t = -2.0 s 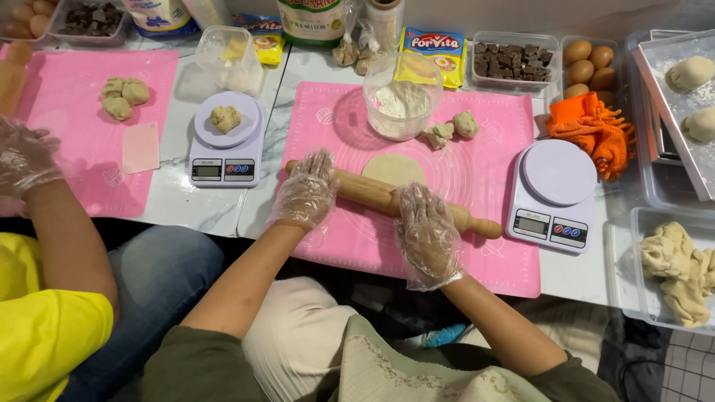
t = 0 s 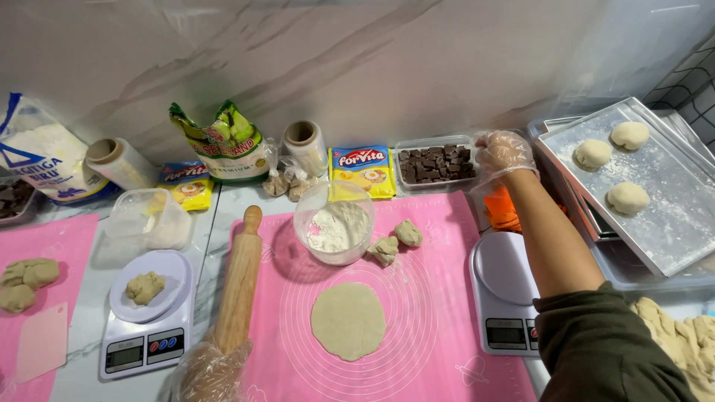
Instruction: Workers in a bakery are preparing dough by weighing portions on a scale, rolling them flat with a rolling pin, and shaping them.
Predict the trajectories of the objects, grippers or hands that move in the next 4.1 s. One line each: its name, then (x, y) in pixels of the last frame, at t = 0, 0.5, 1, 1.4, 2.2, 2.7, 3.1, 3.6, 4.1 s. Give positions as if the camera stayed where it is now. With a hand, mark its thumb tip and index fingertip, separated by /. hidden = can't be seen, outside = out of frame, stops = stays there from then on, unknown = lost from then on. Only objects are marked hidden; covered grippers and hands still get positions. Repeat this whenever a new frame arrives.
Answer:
small dark chocolate chunk: hidden hidden hidden hidden (370, 279) (347, 332) stops
right hand: (478, 152)/(473, 147) (467, 154)/(469, 148) (445, 170)/(444, 168) (452, 175)/(445, 174) (381, 285)/(377, 269) (347, 333)/(338, 324) (368, 316)/(358, 304) (385, 342)/(380, 328) (372, 330)/(374, 315)

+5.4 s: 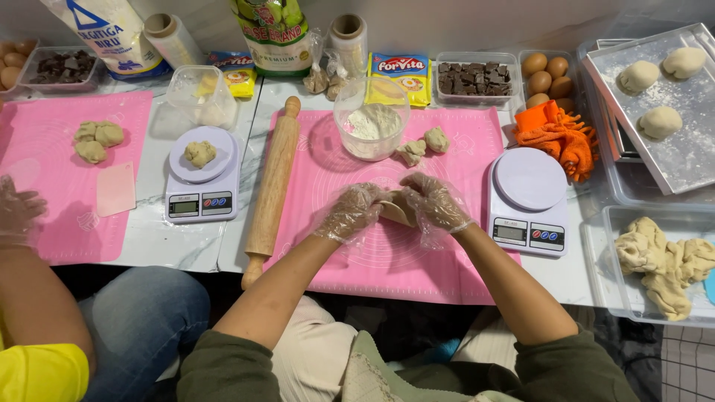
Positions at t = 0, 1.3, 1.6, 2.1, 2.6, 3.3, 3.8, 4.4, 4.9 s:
left hand: (382, 208)/(388, 205) (386, 202)/(387, 201) (390, 200)/(393, 198) (398, 199)/(396, 194) (401, 199)/(399, 196) (383, 201)/(378, 201) (386, 224)/(390, 191) (389, 207)/(393, 198) (382, 207)/(388, 200)
right hand: (404, 196)/(399, 185) (415, 216)/(410, 190) (413, 215)/(405, 186) (412, 206)/(399, 192) (403, 214)/(398, 201) (406, 215)/(403, 204) (405, 213)/(404, 205) (403, 210)/(401, 187) (399, 209)/(391, 196)

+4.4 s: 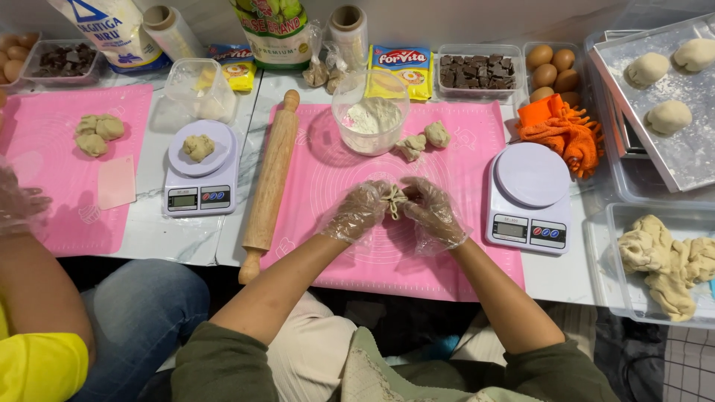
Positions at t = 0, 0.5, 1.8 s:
left hand: (389, 202)/(392, 194) (382, 203)/(387, 196) (386, 212)/(385, 207)
right hand: (402, 206)/(399, 183) (398, 205)/(390, 192) (397, 210)/(390, 198)

